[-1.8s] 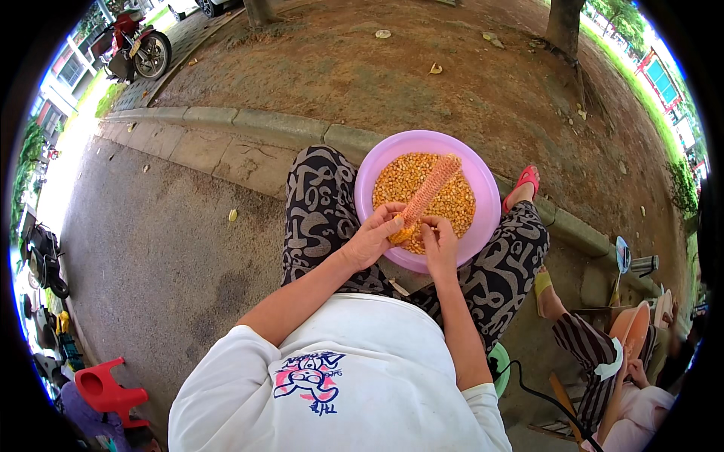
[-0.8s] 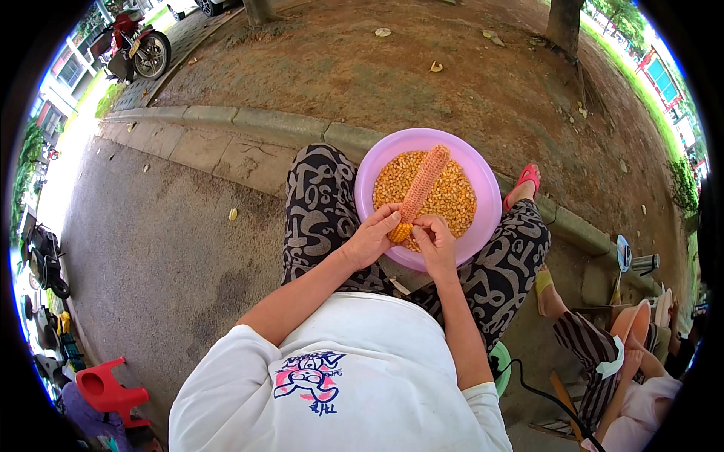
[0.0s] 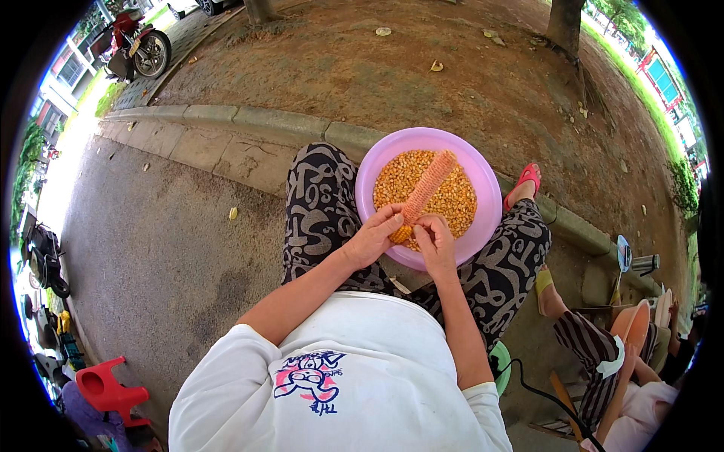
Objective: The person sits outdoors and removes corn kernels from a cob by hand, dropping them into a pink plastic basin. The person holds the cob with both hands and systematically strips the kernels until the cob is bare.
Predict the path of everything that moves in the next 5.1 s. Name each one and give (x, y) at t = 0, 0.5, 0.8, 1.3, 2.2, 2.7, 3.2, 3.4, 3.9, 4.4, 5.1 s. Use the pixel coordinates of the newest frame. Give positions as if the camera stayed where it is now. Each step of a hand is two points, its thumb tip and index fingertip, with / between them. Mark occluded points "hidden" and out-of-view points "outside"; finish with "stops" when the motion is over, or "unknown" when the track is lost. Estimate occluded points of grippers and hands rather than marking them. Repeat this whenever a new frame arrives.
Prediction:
right hand: (417, 228)/(420, 227) (420, 226)/(420, 225) (431, 222)/(429, 222) (423, 224)/(423, 219) (415, 228)/(417, 221) (414, 229)/(415, 223) (415, 230)/(415, 224) (414, 230)/(415, 224) (412, 231)/(414, 227) (416, 228)/(418, 227) (430, 224)/(433, 220)

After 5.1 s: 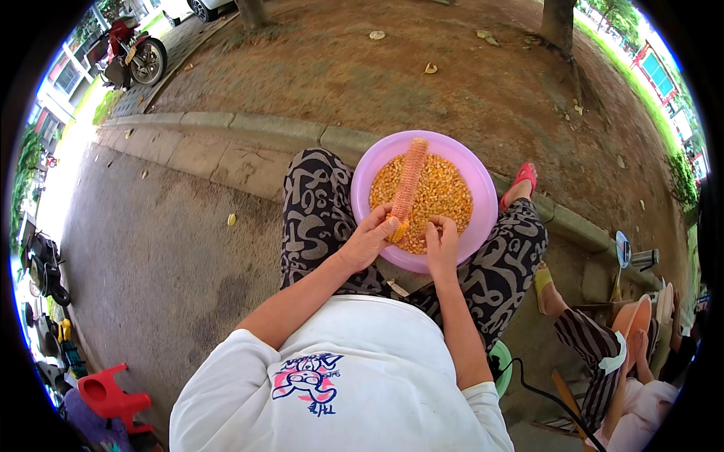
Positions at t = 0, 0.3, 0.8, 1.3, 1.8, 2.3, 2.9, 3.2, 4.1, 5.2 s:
left hand: (395, 218)/(402, 206) (391, 213)/(402, 202) (390, 213)/(403, 204) (397, 219)/(405, 206) (398, 222)/(403, 208) (405, 230)/(404, 209) (404, 231)/(404, 210) (405, 233)/(406, 213) (392, 216)/(396, 201) (390, 213)/(404, 207)
right hand: (427, 226)/(430, 222) (422, 227)/(426, 217) (411, 232)/(411, 220) (410, 233)/(412, 228) (408, 234)/(409, 229) (407, 233)/(410, 230) (407, 234)/(410, 230) (410, 233)/(414, 231) (427, 224)/(428, 223) (412, 232)/(413, 224)

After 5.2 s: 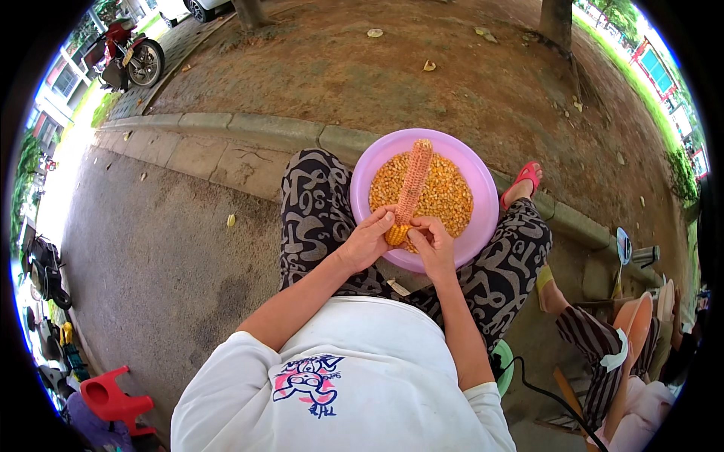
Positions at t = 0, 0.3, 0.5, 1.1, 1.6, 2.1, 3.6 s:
left hand: (390, 213)/(403, 207) (393, 216)/(404, 209) (394, 218)/(404, 209) (394, 219)/(404, 211) (399, 224)/(406, 214) (402, 227)/(409, 217) (395, 218)/(402, 207)

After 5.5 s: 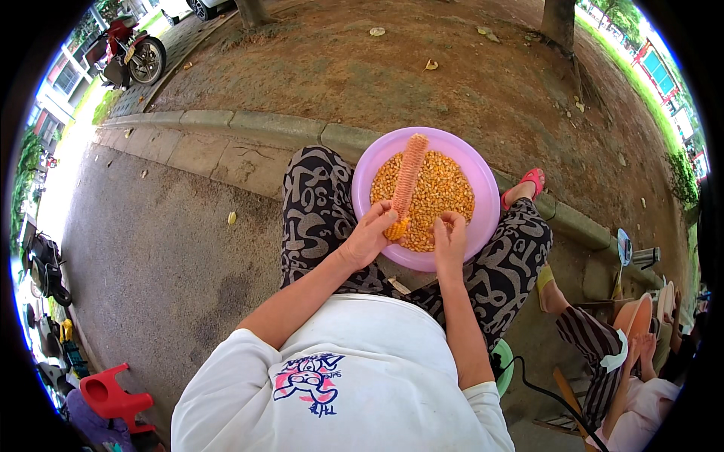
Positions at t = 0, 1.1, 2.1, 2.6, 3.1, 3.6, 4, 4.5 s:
partly shelled corn cob: (405, 185) (417, 194) (407, 188) (413, 187) (419, 191) (419, 193) (420, 194) (424, 196)
left hand: (395, 211)/(400, 206) (401, 222)/(409, 209) (399, 223)/(402, 205) (394, 213)/(404, 202) (397, 216)/(406, 206) (401, 223)/(409, 210) (404, 226)/(411, 210) (407, 229)/(411, 213)
right hand: (439, 219)/(441, 216) (414, 231)/(416, 228) (442, 219)/(444, 214) (416, 227)/(418, 218) (412, 231)/(414, 225) (411, 230)/(414, 228) stops

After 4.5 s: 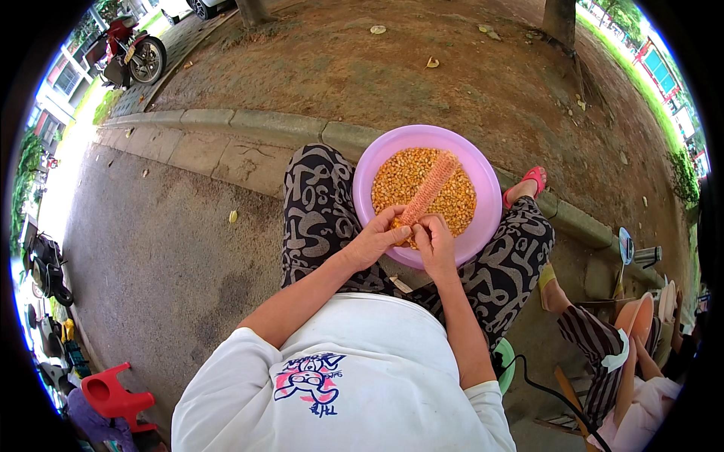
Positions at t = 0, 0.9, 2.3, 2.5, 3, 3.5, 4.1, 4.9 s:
left hand: (408, 228)/(412, 211) (401, 220)/(408, 207) (399, 214)/(412, 212) (399, 215)/(413, 213) (401, 218)/(413, 214) (402, 219)/(415, 214) (396, 213)/(407, 206) (392, 209)/(407, 205)
right hand: (417, 228)/(421, 227) (434, 220)/(435, 214) (415, 229)/(416, 225) (415, 228)/(416, 226) (418, 226)/(421, 229) (421, 226)/(422, 228) (432, 221)/(435, 214) (417, 228)/(418, 221)

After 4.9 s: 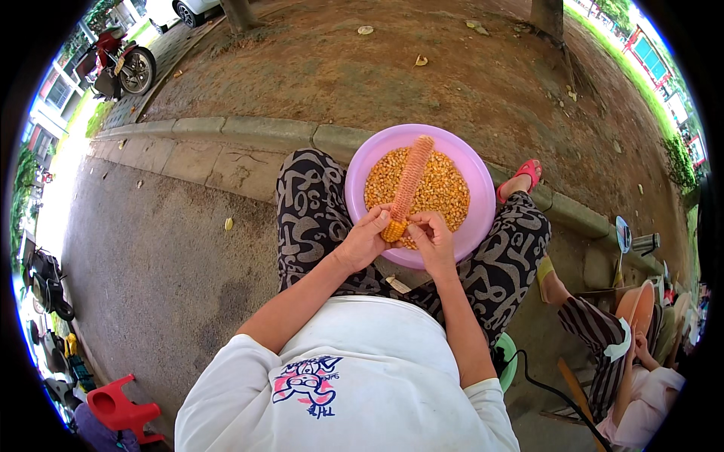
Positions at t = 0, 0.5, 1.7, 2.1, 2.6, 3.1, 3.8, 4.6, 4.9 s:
partly shelled corn cob: (408, 186) (416, 192) (394, 183) (399, 179) (414, 188) (436, 213) (377, 215) (388, 209) (404, 214)
left hand: (385, 211)/(400, 206) (395, 221)/(403, 209) (379, 211)/(385, 200) (380, 209)/(394, 201) (392, 240)/(402, 213) (398, 271)/(402, 235) (368, 265)/(369, 241) (362, 255)/(387, 242) (367, 263)/(404, 255)
right hand: (411, 228)/(412, 221) (408, 230)/(411, 226) (418, 222)/(419, 220) (422, 222)/(422, 217) (420, 255)/(423, 244) (410, 277)/(416, 267) (414, 279)/(420, 271) (431, 285)/(432, 273) (418, 296)/(420, 278)

